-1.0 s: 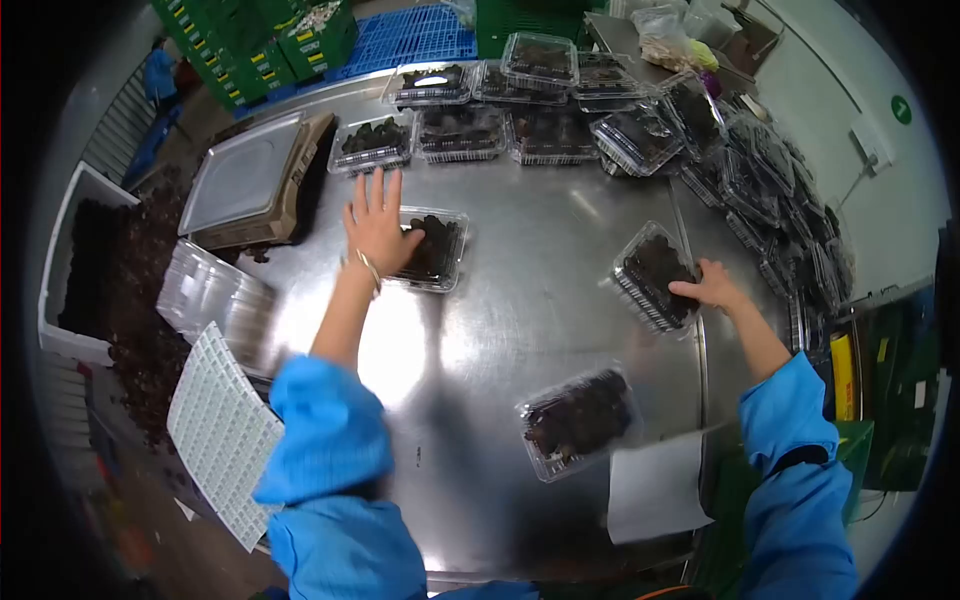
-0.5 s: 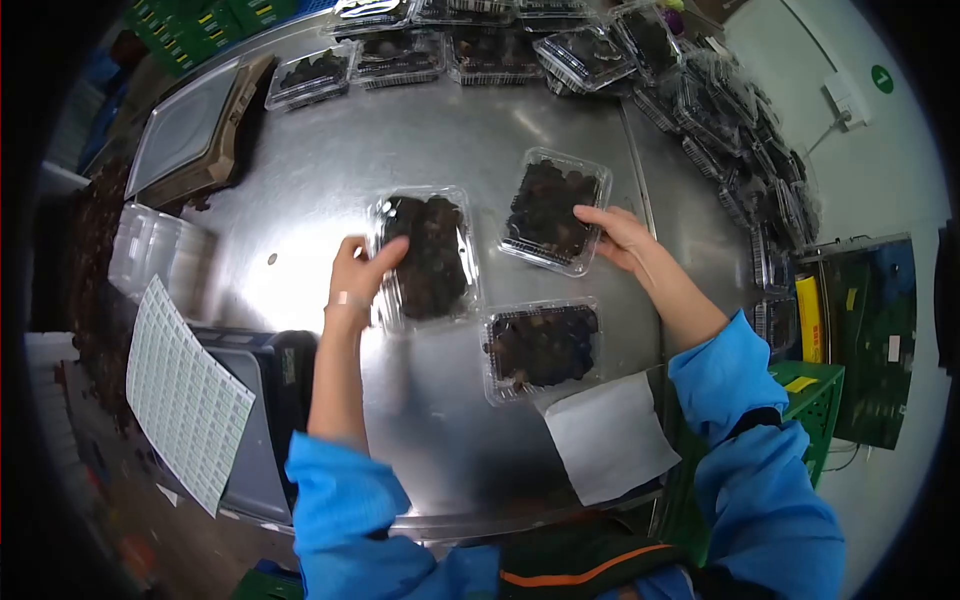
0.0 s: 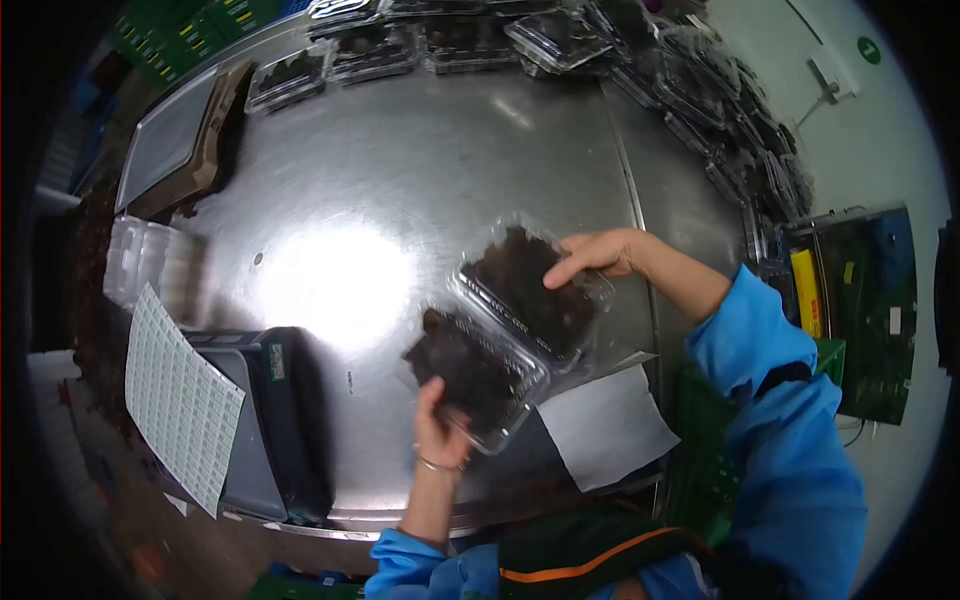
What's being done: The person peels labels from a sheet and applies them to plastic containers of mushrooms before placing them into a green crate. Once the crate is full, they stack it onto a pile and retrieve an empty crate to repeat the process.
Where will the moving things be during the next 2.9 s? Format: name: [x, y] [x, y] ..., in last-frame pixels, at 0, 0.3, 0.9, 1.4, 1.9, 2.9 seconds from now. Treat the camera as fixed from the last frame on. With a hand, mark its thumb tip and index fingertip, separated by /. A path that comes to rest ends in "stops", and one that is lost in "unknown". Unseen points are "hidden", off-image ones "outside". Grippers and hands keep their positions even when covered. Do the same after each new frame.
clear plastic mushroom container: [473, 376] [600, 221] [785, 410] [806, 398] stops
clear plastic mushroom container: [530, 291] [755, 225] [780, 488] [756, 475] hidden hidden
clear plastic mushroom container: [646, 395] [703, 424] [777, 460] [801, 439] stops
clear plastic mushroom container: hidden hidden hidden hidden [757, 245] [670, 124]
clear plastic mushroom container: hidden hidden hidden [720, 170] [720, 170] [699, 235]
clear plastic mushroom container: hidden hidden hidden [780, 306] [780, 306] [739, 275]
left hand: [440, 384]/[453, 361] [566, 237]/[591, 191] [799, 407]/[787, 408] [844, 339]/[857, 320] [735, 260]/[712, 230] [695, 234]/[674, 222]
right hand: [553, 295]/[531, 286] [794, 266]/[763, 237] [783, 499]/[776, 486] [767, 489]/[778, 481] [807, 238]/[804, 246] [794, 278]/[787, 262]

